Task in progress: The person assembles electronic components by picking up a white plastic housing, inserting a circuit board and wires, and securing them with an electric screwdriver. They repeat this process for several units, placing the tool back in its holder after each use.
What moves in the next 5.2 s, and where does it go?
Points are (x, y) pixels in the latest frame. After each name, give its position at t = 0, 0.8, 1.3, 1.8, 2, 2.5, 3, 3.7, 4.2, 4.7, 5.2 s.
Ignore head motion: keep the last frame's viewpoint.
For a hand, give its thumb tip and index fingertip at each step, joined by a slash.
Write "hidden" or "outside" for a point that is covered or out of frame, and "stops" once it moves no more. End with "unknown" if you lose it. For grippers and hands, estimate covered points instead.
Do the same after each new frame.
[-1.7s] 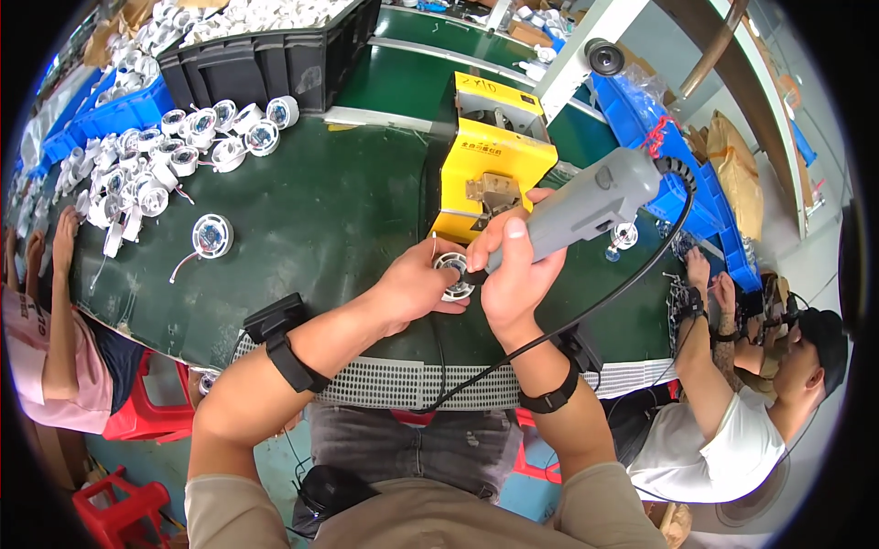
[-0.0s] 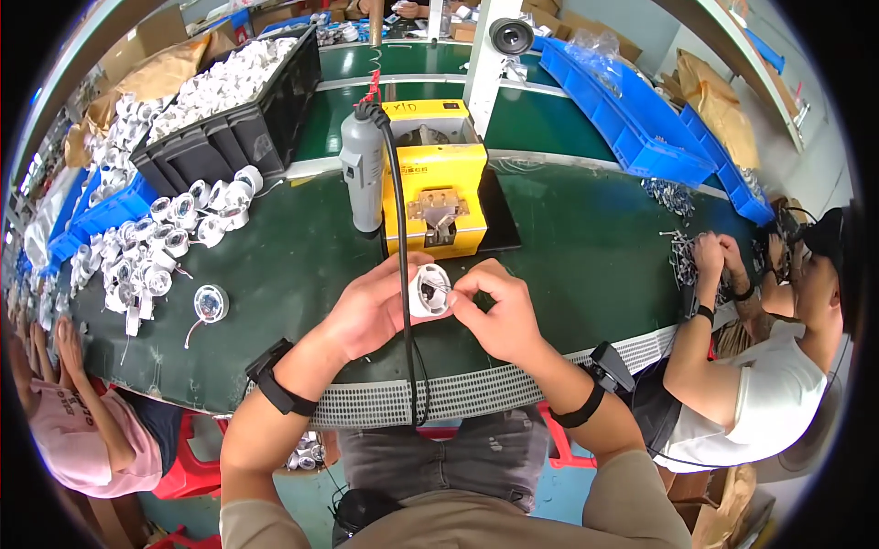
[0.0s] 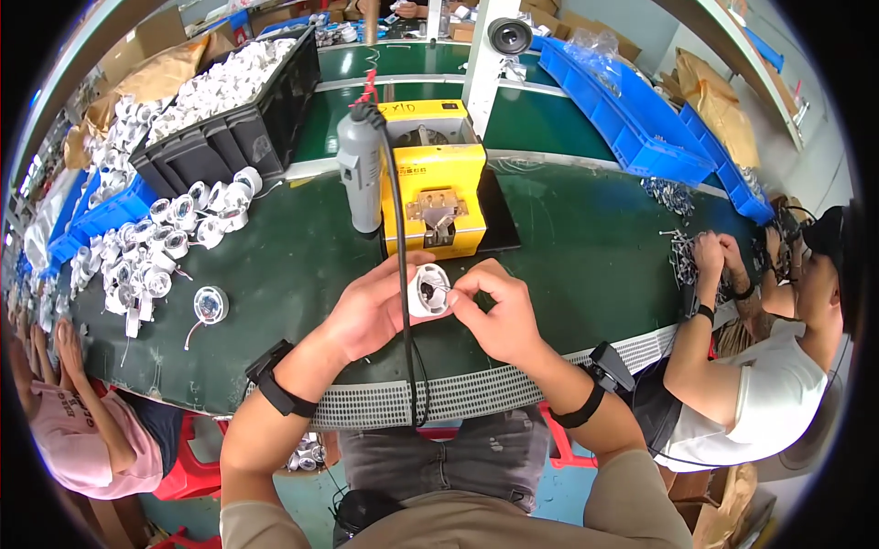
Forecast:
gray electric screwdriver: (360, 167) (360, 167) (360, 167) (360, 167) (360, 167) (531, 150) (520, 130) (502, 204) (497, 209) (493, 202) (336, 178)
left hand: (412, 265)/(434, 260) (438, 302)/(453, 269) (411, 272)/(424, 234) (430, 297)/(440, 238) (445, 295)/(449, 256) (434, 283)/(444, 271) (434, 286)/(442, 275) (432, 282)/(440, 273) (432, 283)/(441, 275) (437, 277)/(449, 272) (281, 241)/(272, 248)
right hand: (453, 297)/(459, 294) (457, 288)/(450, 298) (459, 291)/(454, 282) (447, 291)/(456, 272) (454, 285)/(450, 269) (482, 156)/(499, 118) (480, 136)/(488, 122) (468, 217)/(473, 190) (471, 218)/(473, 190) (458, 230)/(461, 201) (584, 203)/(606, 192)

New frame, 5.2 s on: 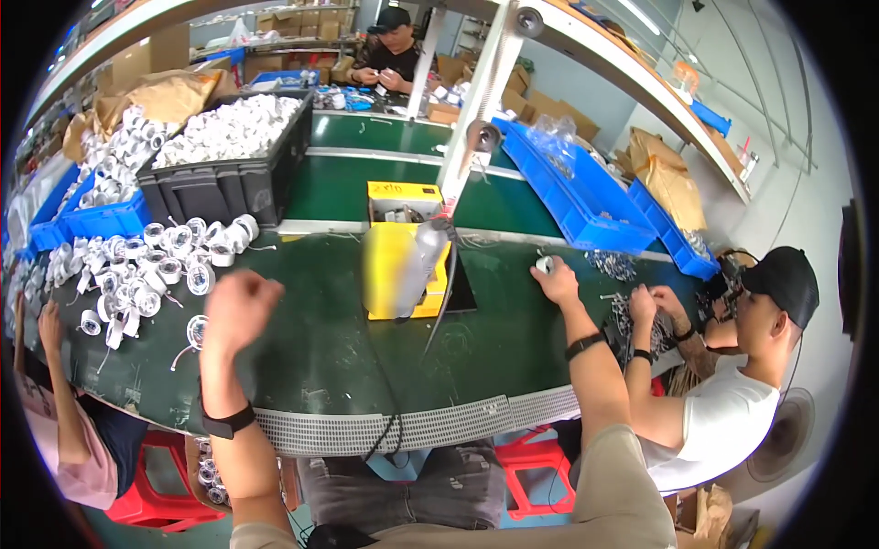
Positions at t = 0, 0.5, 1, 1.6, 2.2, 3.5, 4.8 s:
gray electric screwdriver: (419, 268) (419, 268) (419, 268) (419, 268) (419, 268) (356, 236) (487, 222)
white round housing with wired board: (545, 265) (418, 335) (399, 336) (399, 354) (403, 329) (403, 358) (405, 349)
left hand: (275, 287)/(264, 293) (413, 345)/(425, 315) (392, 314)/(413, 317) (403, 323)/(417, 343) (391, 311)/(404, 299) (407, 345)/(411, 331) (405, 347)/(409, 336)
right hand: (531, 272)/(551, 261) (418, 344)/(419, 307) (418, 353)/(427, 364) (408, 359)/(426, 362) (430, 337)/(425, 328) (338, 286)/(361, 240) (449, 222)/(460, 206)

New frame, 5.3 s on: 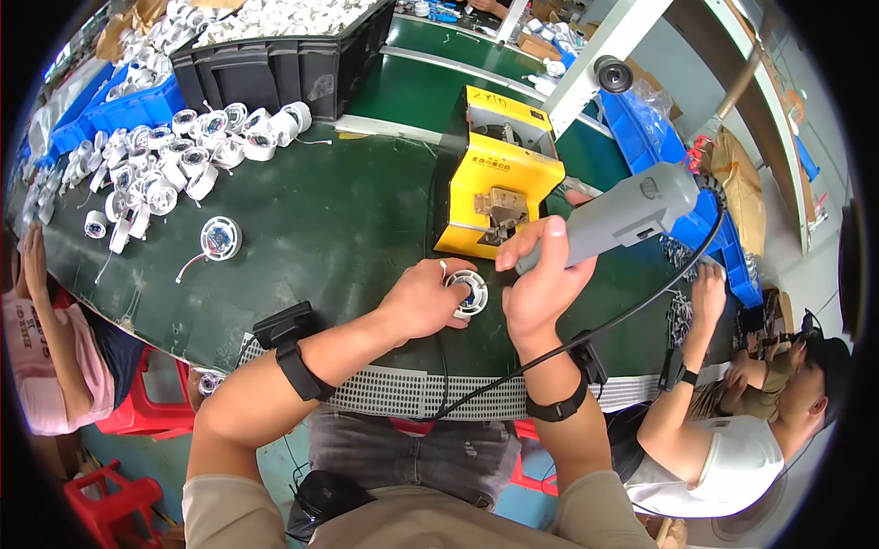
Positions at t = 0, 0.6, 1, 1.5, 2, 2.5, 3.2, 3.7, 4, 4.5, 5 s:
gray electric screwdriver: (611, 220) (585, 229) (565, 228) (470, 146) (470, 146) (470, 146) (470, 146) (470, 146) (470, 146) (470, 146) (629, 173)
white round housing with wired board: (466, 292) (466, 294) (366, 226) (243, 177) stops
white round housing with wired board: hidden hidden hidden (539, 248) (465, 278) (453, 282) (461, 269) (477, 285) (482, 284) (460, 293) (463, 283)
left hand: (467, 289)/(472, 276) (468, 286)/(476, 280) (371, 229)/(361, 190) (471, 299)/(470, 286) (474, 304)/(483, 257) (449, 229)/(471, 275) (458, 238)/(478, 235) (477, 264)/(492, 247) (477, 268)/(490, 240) (468, 274)/(479, 257) (466, 274)/(471, 269)
right hand: (554, 217)/(565, 191) (520, 237)/(531, 208) (607, 239)/(575, 195) (517, 269)/(556, 223) (505, 278)/(488, 271) (493, 300)/(503, 296) (498, 280)/(510, 262) (493, 292)/(491, 275) (494, 279)/(510, 255) (458, 205)/(501, 155) (583, 161)/(600, 138)

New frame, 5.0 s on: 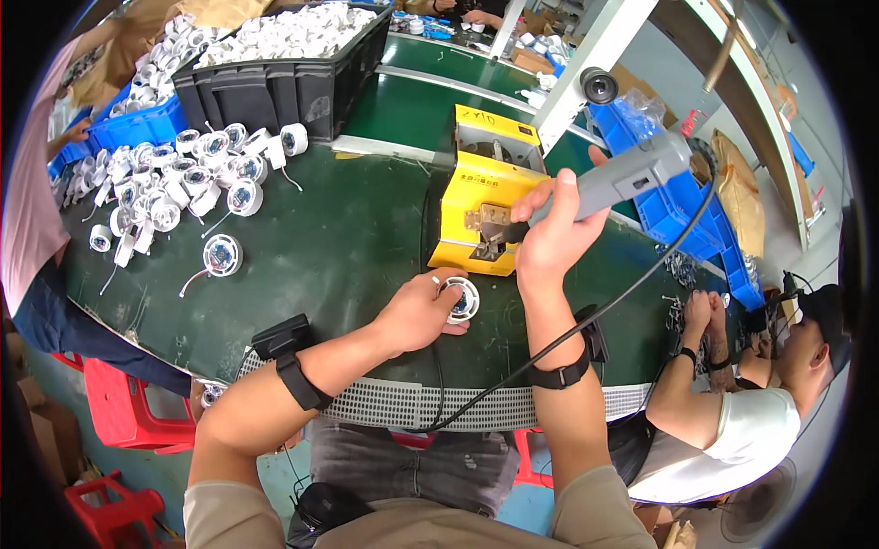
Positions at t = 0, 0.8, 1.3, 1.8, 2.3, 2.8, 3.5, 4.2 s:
gray electric screwdriver: (611, 183) (597, 219) (570, 229) (573, 239) (432, 176) stops
white round housing with wired board: (459, 298) (458, 299) (459, 296) (449, 290) (385, 230) stops
left hand: (461, 289)/(466, 284) (460, 287)/(467, 283) (460, 283)/(469, 284) (454, 279)/(459, 279) (358, 504)/(363, 464) outside/(332, 512) outside/(316, 546) (311, 547)/(307, 527)
right hand: (569, 174)/(586, 150) (552, 211)/(566, 185) (519, 234)/(533, 203) (523, 241)/(540, 215) (571, 418)/(598, 400) unknown

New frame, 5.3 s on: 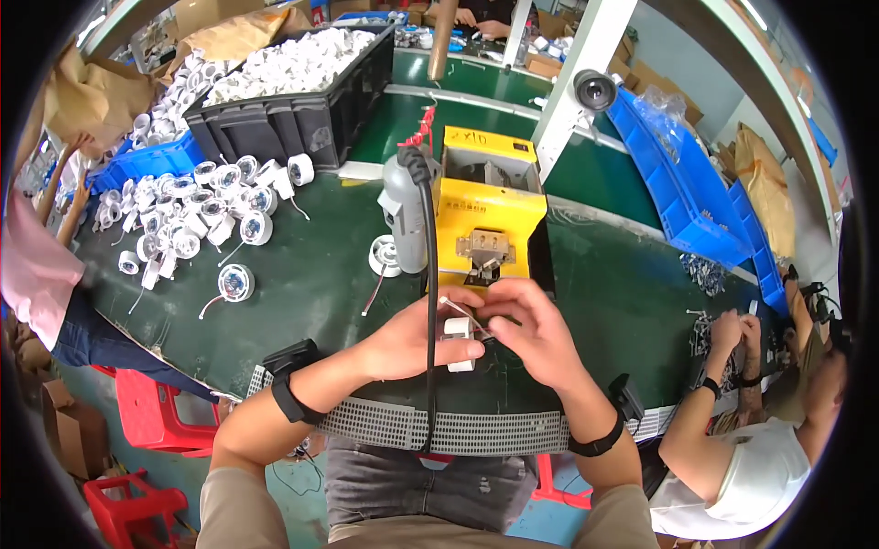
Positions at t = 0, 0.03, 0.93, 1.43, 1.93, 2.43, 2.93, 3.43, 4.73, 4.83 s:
gray electric screwdriver: (407, 213) (407, 213) (407, 213) (407, 213) (407, 213) (407, 213) (423, 203) (594, 188) (575, 254) (573, 252)
white round housing with wired board: (459, 343) (458, 343) (445, 324) (456, 314) (468, 324) (484, 324) (465, 344) (480, 323) stops
left hand: (479, 338)/(486, 297) (475, 346)/(479, 298) (432, 274)/(466, 302) (441, 281)/(471, 278) (459, 302)/(482, 278) (481, 334)/(486, 281) (471, 315)/(480, 312) (468, 317)/(477, 311) stops
right hand: (487, 342)/(488, 303) (487, 332)/(485, 301) (491, 327)/(503, 329) (493, 333)/(499, 314) (483, 336)/(476, 321) (486, 327)/(495, 305) (389, 254)/(425, 193) (537, 181)/(565, 163) (512, 254)/(532, 227) (507, 257)/(528, 227)

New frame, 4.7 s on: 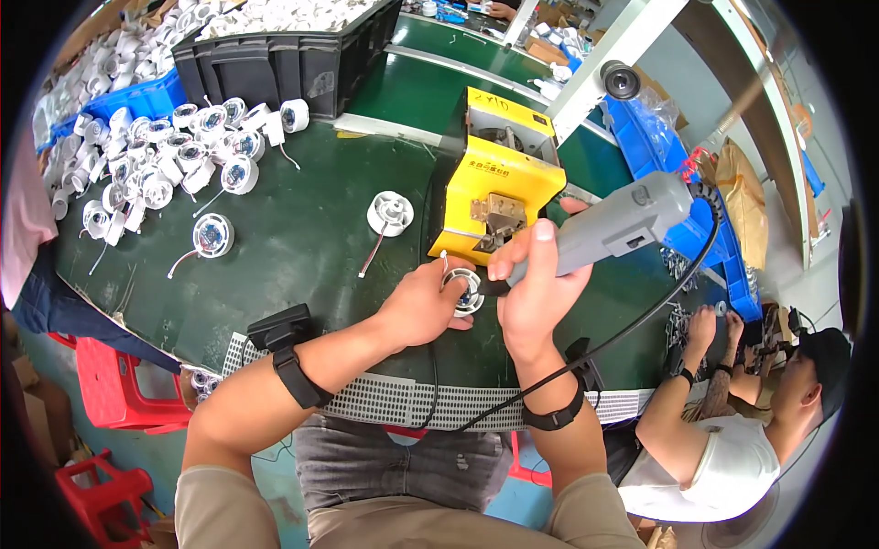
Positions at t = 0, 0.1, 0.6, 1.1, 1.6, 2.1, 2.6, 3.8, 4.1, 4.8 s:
gray electric screwdriver: (604, 229) (602, 228) (591, 222) (618, 222) (550, 190) (529, 188) (532, 197) (510, 195) stops
white round housing with wired board: (461, 291) (462, 293) (462, 289) (368, 198) (243, 149) hidden hidden hidden hidden hidden
left hand: (467, 278)/(471, 277) (467, 280)/(470, 278) (468, 278)/(472, 278) (379, 221)/(394, 171) (274, 185)/(259, 141) (310, 188)/(314, 163) (343, 194)/(347, 181) (428, 269)/(429, 263) (427, 267)/(428, 261) (430, 291)/(423, 285)
right hand: (541, 222)/(558, 199) (536, 224)/(553, 198) (526, 225)/(539, 200) (541, 222)/(557, 198) (484, 218)/(519, 183) (471, 212)/(497, 193) (461, 224)/(483, 206) (507, 285)/(515, 273) (505, 285)/(509, 281) (637, 214)/(668, 214)

